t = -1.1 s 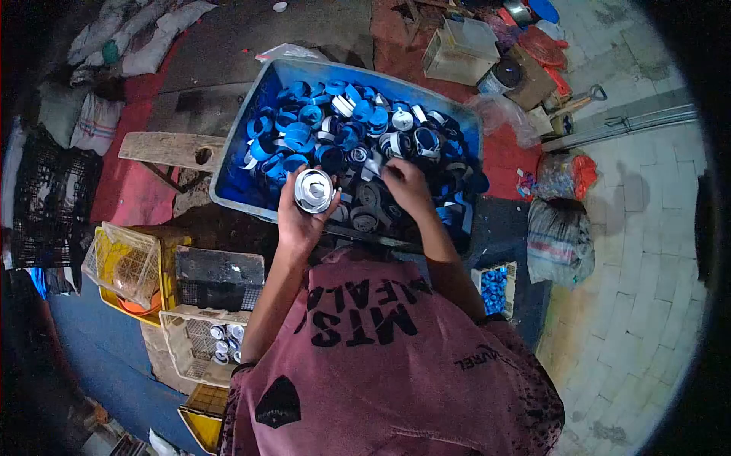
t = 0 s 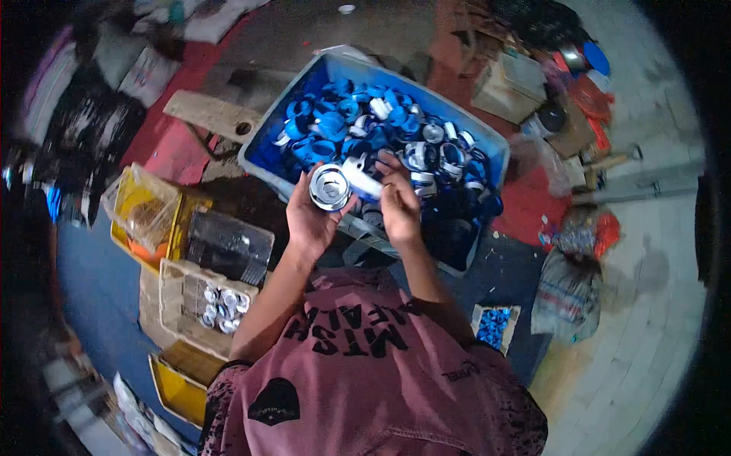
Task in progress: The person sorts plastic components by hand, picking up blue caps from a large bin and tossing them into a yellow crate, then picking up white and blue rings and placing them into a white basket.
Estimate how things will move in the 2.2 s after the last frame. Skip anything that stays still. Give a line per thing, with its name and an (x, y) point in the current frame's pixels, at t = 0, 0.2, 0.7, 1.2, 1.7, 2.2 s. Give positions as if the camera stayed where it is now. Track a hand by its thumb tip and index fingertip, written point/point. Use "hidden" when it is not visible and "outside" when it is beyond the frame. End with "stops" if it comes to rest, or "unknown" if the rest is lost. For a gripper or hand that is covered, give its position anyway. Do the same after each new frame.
white and blue ring with shiny center: (329, 188) (300, 218) (220, 306) (196, 338) hidden hidden
white and blue plastic ring: (362, 179) (307, 207) (210, 296) (191, 331) hidden hidden
left hand: (302, 175)/(324, 163) (275, 207)/(290, 187) (197, 306)/(201, 288) (187, 342)/(193, 333) (190, 339)/(197, 332) (205, 299)/(209, 291)
right hand: (381, 187)/(376, 180) (316, 226)/(319, 218) (214, 311)/(208, 288) (185, 328)/(191, 314) (197, 316)/(202, 311) (247, 290)/(248, 285)

